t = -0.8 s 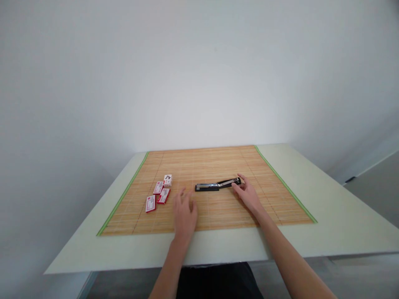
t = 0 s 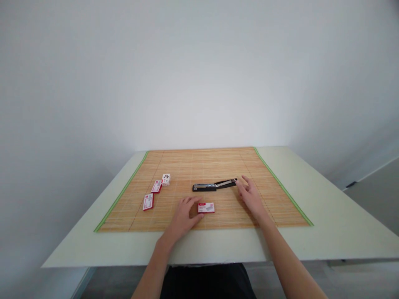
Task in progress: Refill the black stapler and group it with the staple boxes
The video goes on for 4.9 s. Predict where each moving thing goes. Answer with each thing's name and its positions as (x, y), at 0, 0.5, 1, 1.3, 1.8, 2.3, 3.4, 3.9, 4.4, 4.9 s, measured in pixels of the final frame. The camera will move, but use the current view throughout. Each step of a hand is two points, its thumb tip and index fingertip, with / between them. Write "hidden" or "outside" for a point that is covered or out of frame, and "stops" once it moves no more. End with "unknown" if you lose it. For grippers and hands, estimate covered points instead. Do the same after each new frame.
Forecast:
black stapler: (215, 185) (215, 185) (215, 185) (215, 185) (215, 185) (215, 185) (215, 185) (218, 194) (221, 201) (222, 201)
red and white staple box: (206, 208) (207, 208) (207, 209) (209, 209) (196, 210) (200, 209) (195, 216) stops
strip of silver staples: hidden hidden hidden hidden hidden (212, 205) (211, 209) (211, 209) (209, 213) (202, 204)
left hand: (202, 214)/(203, 201) (205, 214)/(204, 204) (201, 215)/(201, 206) (202, 216)/(201, 206) (202, 216)/(201, 207) (202, 216)/(201, 206) (195, 200)/(193, 188) (202, 203)/(201, 194) (204, 210)/(204, 201) (205, 210)/(204, 202)
right hand: (240, 184)/(241, 179) (217, 204)/(215, 214) (213, 214)/(210, 206) (218, 210)/(216, 202) (207, 210)/(208, 209) (218, 206)/(219, 204) (217, 214)/(216, 201) (217, 218)/(216, 204) (208, 214)/(207, 213) (203, 203)/(202, 202)

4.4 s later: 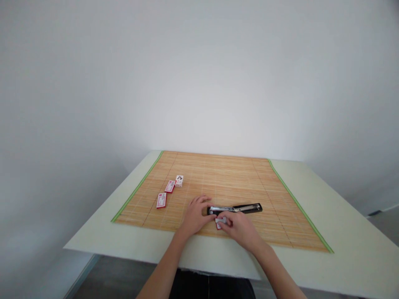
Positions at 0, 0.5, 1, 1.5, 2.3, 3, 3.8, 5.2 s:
black stapler: (234, 209) (235, 210) (235, 210) (235, 211) (217, 210) (231, 212) (227, 213) (227, 213)
red and white staple box: (161, 200) (161, 200) (161, 200) (161, 200) (161, 200) (161, 200) (161, 200) (216, 216)
strip of silver staples: (221, 220) (215, 210) (216, 210) hidden hidden hidden hidden hidden
left hand: (215, 216)/(216, 207) (216, 217)/(216, 208) (216, 218)/(215, 208) (216, 218)/(215, 208) (215, 217)/(215, 206) (220, 230)/(222, 215) (222, 231)/(218, 211) (221, 226)/(216, 206)
right hand: (220, 220)/(219, 220) (216, 209)/(214, 208) (223, 212)/(223, 212) (249, 207)/(251, 197) (213, 215)/(214, 209) (233, 207)/(233, 201) (230, 208)/(227, 203) (229, 209)/(228, 204)

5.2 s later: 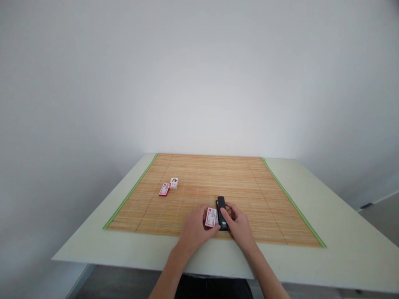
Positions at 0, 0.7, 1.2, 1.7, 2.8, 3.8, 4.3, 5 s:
red and white staple box: (165, 189) (165, 189) (165, 189) hidden (214, 217) stops
small white staple box: (174, 183) (174, 183) (174, 183) (174, 183) (174, 183) (208, 196) (210, 199) (212, 203)
left hand: (216, 227)/(211, 207) (217, 234)/(213, 216) unknown
right hand: (224, 210)/(223, 205) (223, 210)/(222, 206) (229, 207)/(225, 204) (228, 208)/(225, 203) (226, 208)/(223, 203) (227, 208)/(223, 203) (220, 234)/(225, 210) (220, 232)/(224, 210)

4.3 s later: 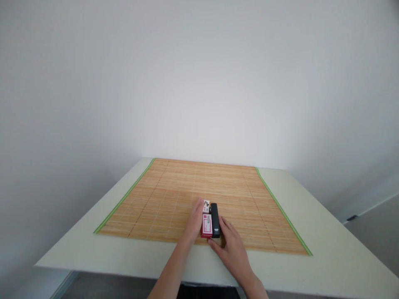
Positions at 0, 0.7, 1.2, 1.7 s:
black stapler: (215, 219) (215, 220) (218, 220) (244, 214)
red and white staple box: (207, 224) (207, 224) (211, 224) (237, 218)
small white staple box: (204, 205) (207, 209) (210, 209) (234, 204)
right hand: (213, 241)/(218, 217) (213, 239)/(218, 217) (218, 238)/(219, 218) (245, 231)/(244, 214)

